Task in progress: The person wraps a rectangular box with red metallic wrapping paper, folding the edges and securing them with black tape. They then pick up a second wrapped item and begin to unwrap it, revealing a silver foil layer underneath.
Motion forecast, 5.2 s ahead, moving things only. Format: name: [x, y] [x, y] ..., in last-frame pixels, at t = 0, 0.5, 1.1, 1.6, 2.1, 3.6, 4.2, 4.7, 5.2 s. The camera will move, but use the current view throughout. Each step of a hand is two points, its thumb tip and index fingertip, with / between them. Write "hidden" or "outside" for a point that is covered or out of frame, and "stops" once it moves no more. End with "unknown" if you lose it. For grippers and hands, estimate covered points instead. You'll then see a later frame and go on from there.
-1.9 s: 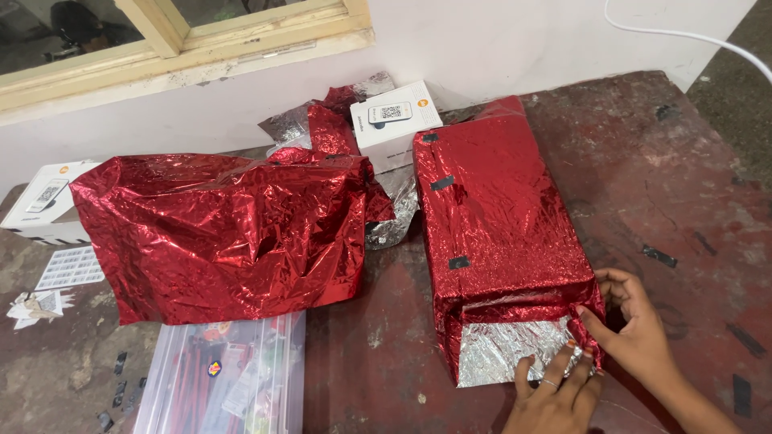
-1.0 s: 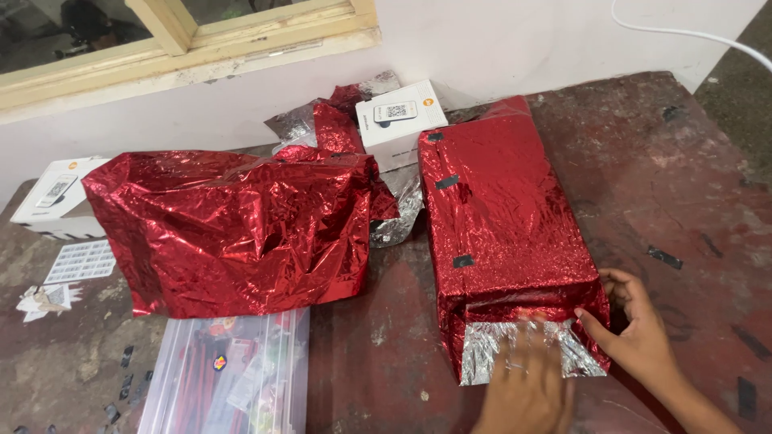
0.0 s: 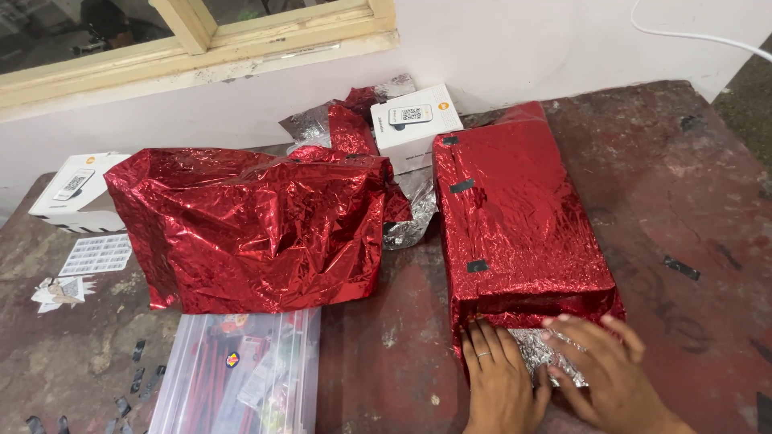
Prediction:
left hand: [542, 370]/[495, 328] [520, 352]/[506, 304] [525, 359]/[495, 319] [524, 357]/[492, 321] [522, 358]/[491, 327] [487, 372]/[477, 362] [487, 369]/[476, 363] [509, 360]/[498, 354] [517, 341]/[505, 331]
right hand: [552, 370]/[551, 333] [546, 377]/[542, 338] [541, 380]/[534, 336] [539, 382]/[531, 337] [533, 385]/[529, 338] [494, 356]/[487, 322] [498, 365]/[491, 330] [512, 391]/[498, 305] [511, 391]/[510, 301]

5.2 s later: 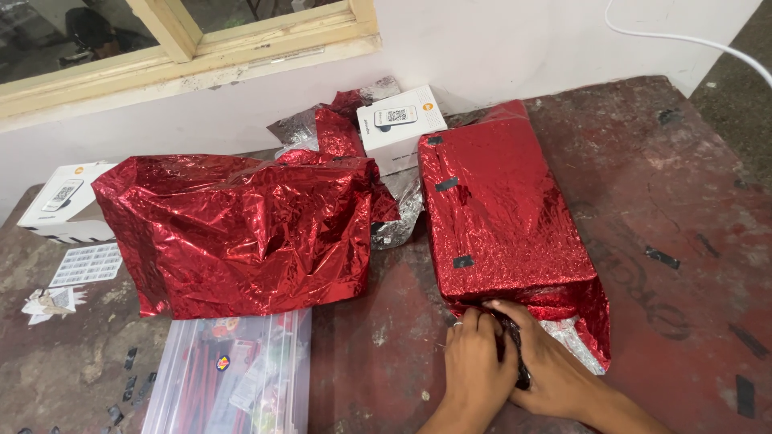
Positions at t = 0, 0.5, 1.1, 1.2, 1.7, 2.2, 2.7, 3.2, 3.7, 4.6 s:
left hand: [505, 337]/[494, 327] [507, 332]/[495, 319] [497, 335]/[497, 320] [493, 334]/[498, 326] [470, 321]/[480, 303] [486, 321]/[494, 304] [481, 338]/[496, 338] [480, 338]/[494, 342] [479, 336]/[498, 339] [499, 317]/[497, 309]
right hand: [500, 386]/[497, 298] [503, 373]/[500, 304] [516, 336]/[515, 311] [515, 334]/[515, 308] [512, 335]/[514, 309] [501, 358]/[507, 346] [502, 368]/[503, 353] [517, 341]/[518, 328] [521, 323]/[520, 304] [522, 324]/[524, 315]

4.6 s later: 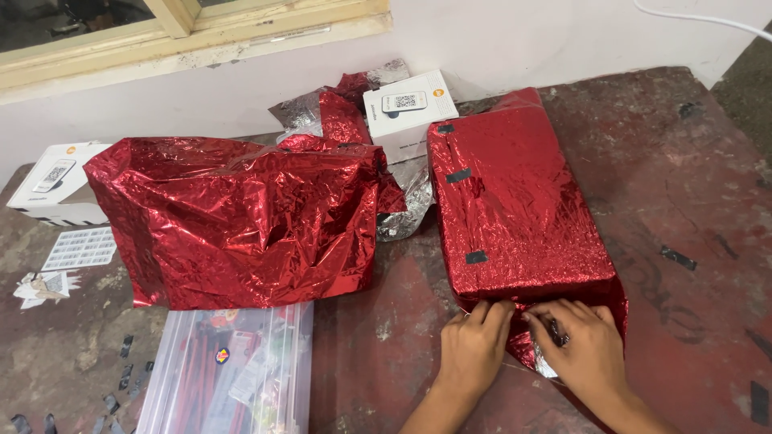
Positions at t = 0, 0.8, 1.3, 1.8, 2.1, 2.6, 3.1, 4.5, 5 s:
left hand: [508, 314]/[507, 306] [500, 327]/[508, 312] [501, 325]/[512, 317] [488, 317]/[494, 305] [512, 331]/[499, 303] [526, 371]/[499, 308] [528, 376]/[499, 307] [522, 346]/[506, 311] [516, 339]/[504, 311]
right hand: [531, 322]/[533, 312] [510, 346]/[521, 330] [537, 332]/[526, 307] [532, 333]/[529, 301] [530, 332]/[529, 299] [530, 346]/[512, 320] [539, 354]/[529, 355] [602, 306]/[617, 304] [587, 341]/[618, 360]

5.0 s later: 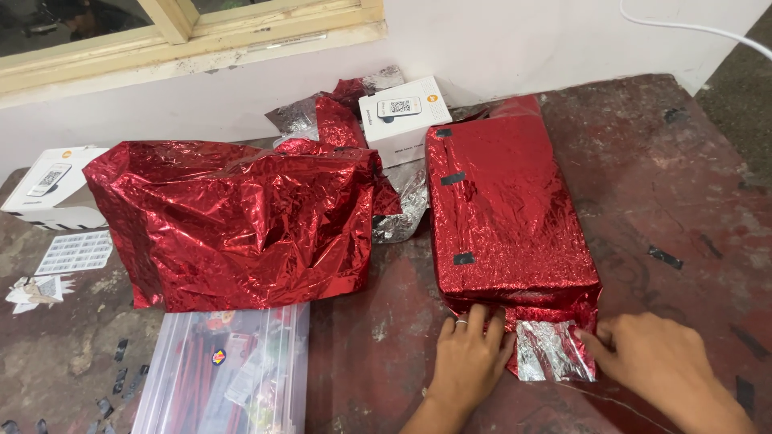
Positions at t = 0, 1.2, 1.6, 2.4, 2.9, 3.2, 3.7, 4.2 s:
left hand: [510, 338]/[499, 311] [534, 373]/[511, 314] [525, 367]/[510, 308] [518, 357]/[515, 307] [520, 381]/[516, 307] [522, 380]/[515, 305] [504, 344]/[513, 313] [505, 354]/[516, 329]
right hand: [581, 339]/[611, 358] [547, 320]/[535, 307] [532, 331]/[529, 311] [534, 340]/[530, 314] [535, 333]/[528, 310] [519, 361]/[531, 310] [533, 340]/[525, 306] [509, 367]/[523, 302]

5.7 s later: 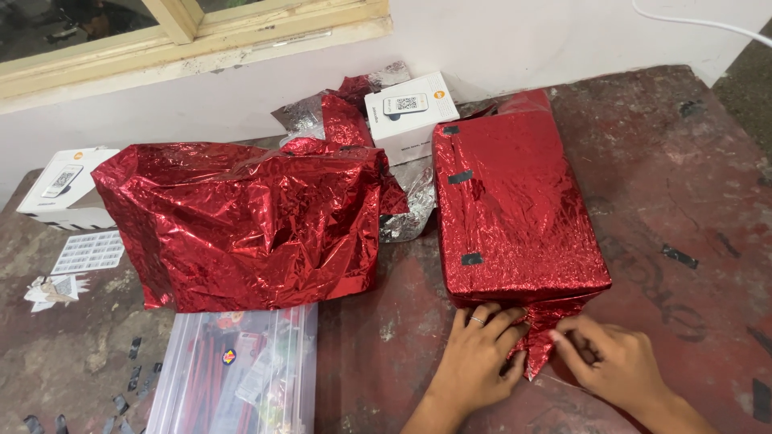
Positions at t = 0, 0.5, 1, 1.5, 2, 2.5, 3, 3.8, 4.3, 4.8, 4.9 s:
left hand: [519, 356]/[524, 327] [520, 356]/[523, 326] [518, 354]/[522, 327] [518, 354]/[523, 328] [517, 353]/[520, 326] [518, 355]/[522, 326] [508, 330]/[501, 310] [523, 344]/[505, 311] [523, 346]/[506, 311] [512, 351]/[505, 312] [511, 353]/[503, 310]
right hand: [553, 333]/[563, 328] [573, 320]/[567, 303] [579, 315]/[575, 304] [593, 312]/[590, 302] [553, 317]/[556, 301] [546, 327]/[541, 300] [534, 347]/[536, 300] [533, 353]/[525, 303] [536, 363]/[520, 304] [544, 338]/[541, 312] [549, 335]/[546, 319]

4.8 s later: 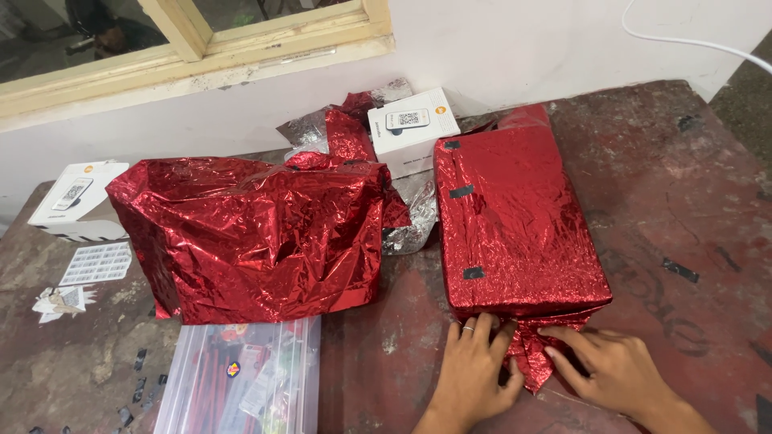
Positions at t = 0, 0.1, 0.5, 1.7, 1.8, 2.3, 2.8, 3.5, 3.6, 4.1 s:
left hand: [515, 365]/[507, 325] [513, 366]/[506, 323] [528, 381]/[506, 324] [524, 386]/[506, 322] [523, 387]/[507, 322] [523, 385]/[511, 323] [533, 386]/[515, 325] [532, 383]/[514, 324] [531, 384]/[514, 324] [535, 390]/[512, 322]
right hand: [547, 351]/[543, 325] [551, 348]/[548, 333] [551, 361]/[544, 337] [552, 367]/[538, 342] [549, 369]/[538, 340] [549, 371]/[538, 340] [553, 356]/[559, 341] [562, 345]/[569, 343] [558, 366]/[559, 356] [548, 364]/[552, 359]

